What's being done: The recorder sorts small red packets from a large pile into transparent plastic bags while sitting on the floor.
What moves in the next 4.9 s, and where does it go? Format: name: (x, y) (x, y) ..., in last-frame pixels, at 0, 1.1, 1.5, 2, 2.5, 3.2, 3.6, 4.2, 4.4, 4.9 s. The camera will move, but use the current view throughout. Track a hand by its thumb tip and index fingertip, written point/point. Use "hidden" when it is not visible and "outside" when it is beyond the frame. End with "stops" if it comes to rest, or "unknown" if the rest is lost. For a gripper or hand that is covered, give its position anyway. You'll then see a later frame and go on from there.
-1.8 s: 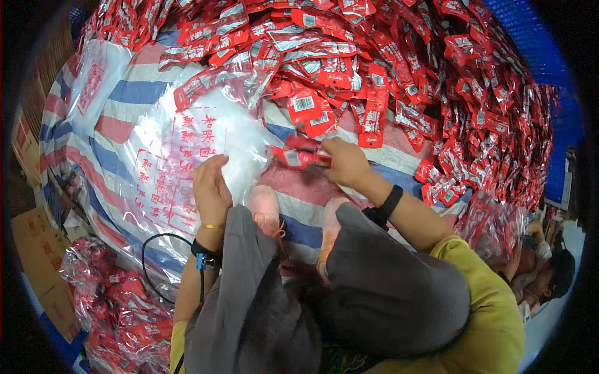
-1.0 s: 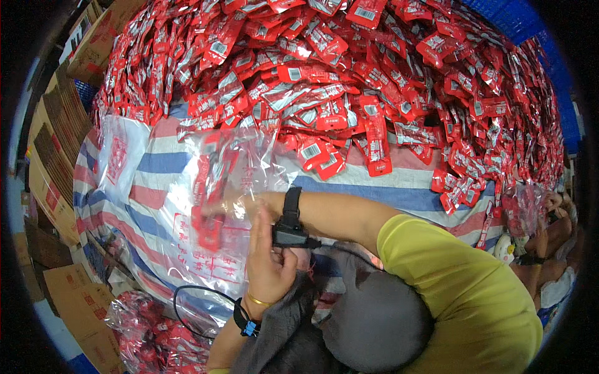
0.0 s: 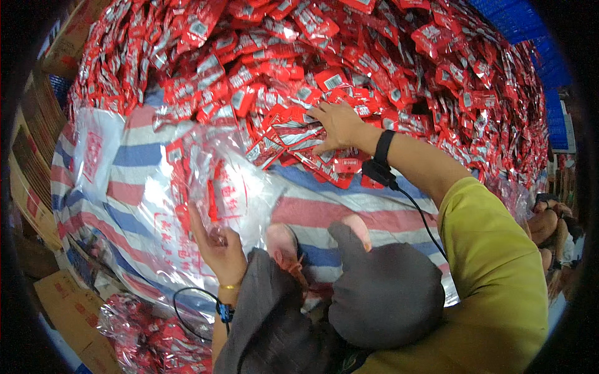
clear plastic bag with red print: (206, 180) (231, 190) (230, 194) (232, 194) (230, 193) (223, 200) (234, 191) (237, 195) (233, 193) (238, 189)
bunch of red packets: (183, 182) (207, 200) (208, 203) (212, 203) (209, 206) hidden hidden hidden hidden hidden
bunch of red packets: (295, 133) (338, 172) (368, 202) (353, 209) (346, 197) (260, 216) (230, 211) (249, 215) (246, 216) hidden
bunch of red packets: hidden hidden hidden hidden hidden hidden hidden (336, 198) (333, 211) (264, 178)
left hand: (225, 230)/(189, 204) (248, 236)/(217, 210) (249, 243)/(217, 218) (252, 242)/(220, 218) (248, 243)/(225, 217) (261, 242)/(234, 206) (252, 241)/(207, 212) (250, 240)/(215, 216) (248, 239)/(213, 216) (240, 240)/(202, 219)
right hand: (317, 152)/(311, 114) (361, 193)/(354, 158) (375, 222)/(381, 198) (372, 220)/(369, 200) (361, 222)/(369, 193) (277, 229)/(267, 195) (219, 205)/(224, 191) (356, 217)/(353, 183) (357, 232)/(345, 201) (286, 190)/(281, 167)

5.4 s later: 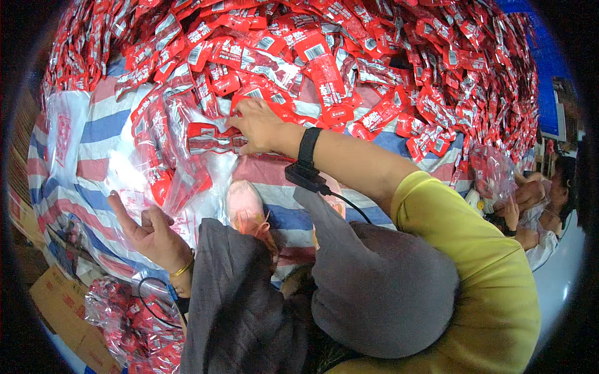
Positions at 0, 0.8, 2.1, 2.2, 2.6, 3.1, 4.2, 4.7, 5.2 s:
clear plastic bag with red print: (173, 150) (165, 148) (164, 126) (169, 132) (179, 117) (178, 125) (193, 121) (203, 118) (194, 122)
bunch of red packets: (217, 138) (265, 117) (175, 157) (173, 155) (188, 146) (189, 154) (200, 156) (209, 152) (201, 158)
bunch of red packets: hidden hidden (315, 62) (315, 62) (304, 89) (306, 75) (334, 110) (338, 117) (359, 105)
left hand: (155, 206)/(116, 195) (164, 201)/(120, 182) (177, 178)/(132, 145) (168, 183)/(125, 156) (185, 177)/(145, 141) (178, 185)/(137, 152) (196, 183)/(158, 147) (199, 179)/(159, 143) (194, 185)/(157, 147)
right hand: (242, 147)/(233, 124) (275, 152)/(274, 120) (193, 156)/(192, 134) (255, 93)/(276, 71) (309, 112)/(321, 85) (332, 99)/(333, 59) (343, 144)/(357, 119) (341, 153)/(356, 117) (364, 130)/(383, 111)

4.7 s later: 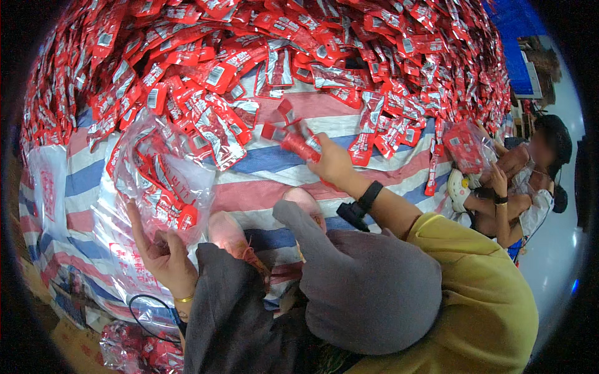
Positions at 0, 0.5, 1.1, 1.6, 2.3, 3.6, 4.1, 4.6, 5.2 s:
clear plastic bag with red print: (161, 176) (154, 182) (122, 217) (120, 211) (121, 232) (434, 296) hidden hidden hidden
clear plastic bag with red print: hidden hidden hidden hidden hidden hidden (151, 247) (132, 227) (139, 229)
bunch of red packets: (295, 137) (315, 119) (153, 203) (115, 214) (97, 266) hidden hidden hidden hidden
bunch of red packets: hidden hidden hidden hidden hidden hidden (221, 147) (195, 140) (243, 133)
left hand: (171, 233)/(129, 207) (168, 238)/(128, 212) (180, 250)/(135, 209) (170, 262)/(122, 225) (116, 278)/(79, 253) (240, 277)/(230, 251) (195, 263)/(178, 255) (185, 243)/(166, 237) (156, 238)/(157, 240)
right hand: (308, 170)/(315, 131) (326, 142)/(342, 118) (142, 205)/(156, 185) (142, 226)/(145, 166) (157, 237)/(134, 211) (431, 307)/(431, 306) (392, 217)/(392, 211) (187, 133)/(209, 104) (265, 149)/(267, 114)

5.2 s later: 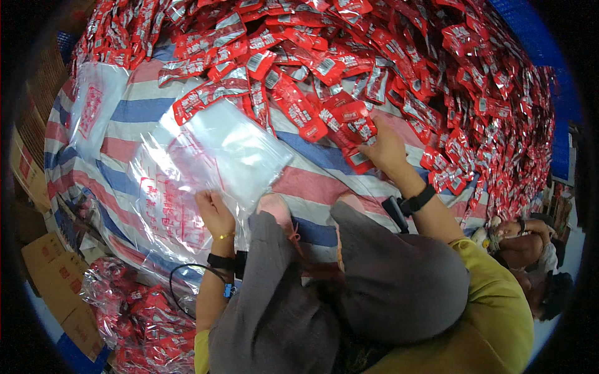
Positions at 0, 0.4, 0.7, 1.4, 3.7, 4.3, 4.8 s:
clear plastic bag with red print: (206, 176) (217, 178) (214, 173) (224, 168) (224, 151) (175, 154) (181, 148)
bunch of red packets: (351, 129) (356, 144) (351, 131) (355, 123) (290, 171) (182, 144) (177, 137)
bunch of red packets: hidden hidden hidden hidden hidden (186, 53) (172, 60)
left hand: (217, 192)/(216, 193) (267, 191)/(241, 185) (264, 193)/(249, 192) (244, 180)/(238, 195) (255, 190)/(229, 151) (199, 196)/(165, 175) (200, 195)/(179, 175)
right hand: (359, 149)/(369, 121) (364, 169)/(374, 132) (356, 156)/(368, 109) (355, 146)/(360, 125) (276, 179)/(278, 177) (201, 162)/(200, 162) (194, 67)/(192, 35)

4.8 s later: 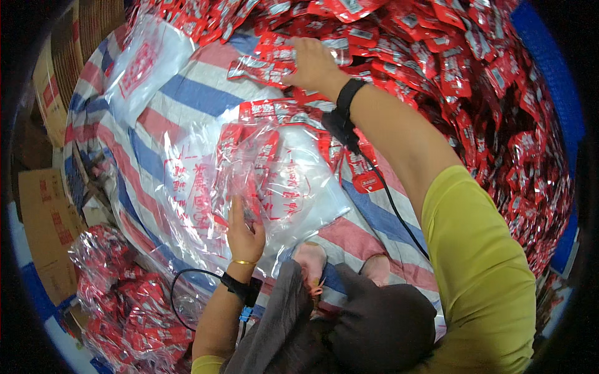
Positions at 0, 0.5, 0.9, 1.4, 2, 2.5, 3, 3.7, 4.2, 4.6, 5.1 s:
clear plastic bag with red print: (253, 173) (254, 176) (267, 184) (274, 183) (272, 182) (276, 192) (324, 220) (328, 213) (306, 199) (243, 191) (249, 185)
bunch of red packets: (245, 154) (245, 159) (263, 172) (267, 180) (261, 175) (269, 180) (304, 216) hidden hidden hidden hidden
bunch of red packets: (267, 65) (318, 127) (403, 196) (398, 203) (359, 177) (404, 214) (407, 247) (373, 247) (294, 209) (259, 199) (266, 191)
bunch of red packets: hidden hidden (297, 146) (297, 146) (297, 146) (297, 146) (297, 146) (297, 146) (297, 146) (301, 131) (302, 111)
left hand: (254, 224)/(236, 196) (254, 224)/(234, 195) (262, 223)/(242, 197) (263, 225)/(241, 199) (264, 225)/(246, 197) (271, 227)/(250, 202) (318, 257)/(316, 221) (339, 258)/(340, 212) (272, 251)/(234, 212) (237, 231)/(210, 217) (241, 225)/(217, 212)
right hand: (285, 82)/(294, 45) (339, 157)/(346, 124) (411, 218)/(424, 191) (401, 216)/(418, 184) (369, 193)/(377, 163) (408, 228)/(414, 200) (408, 253)/(409, 219) (359, 251)/(355, 226) (256, 195)/(268, 189) (323, 152)/(326, 143) (312, 150)/(331, 130)

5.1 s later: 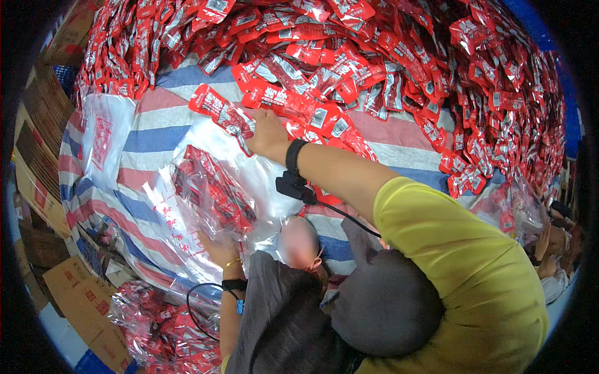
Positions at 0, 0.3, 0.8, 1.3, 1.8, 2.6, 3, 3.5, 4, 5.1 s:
clear plastic bag with red print: (213, 194) (212, 194) (214, 194) (215, 190) (218, 186) (226, 185) (240, 185) (225, 214) (219, 204) (215, 204)
bunch of red packets: (223, 194) (221, 194) (223, 194) (224, 189) (227, 184) (236, 183) (240, 185) hidden hidden hidden
bunch of red packets: (225, 114) (273, 106) (266, 115) (308, 123) (350, 138) (361, 144) (371, 132) (251, 171) (240, 168) (284, 213)
left hand: (219, 232)/(197, 228) (220, 232)/(197, 228) (222, 230)/(198, 227) (224, 230)/(198, 226) (223, 230)/(196, 227) (222, 230)/(185, 216) (245, 224)/(202, 187) (239, 246)/(182, 212) (276, 246)/(244, 201) (245, 248)/(195, 214)
right hand: (245, 142)/(256, 117) (292, 118)/(306, 101) (295, 131)/(297, 98) (325, 174)/(333, 142) (359, 175)/(370, 149) (378, 171)/(387, 147) (369, 161)/(388, 123) (286, 210)/(259, 155) (230, 176)/(231, 151) (287, 226)/(257, 177)

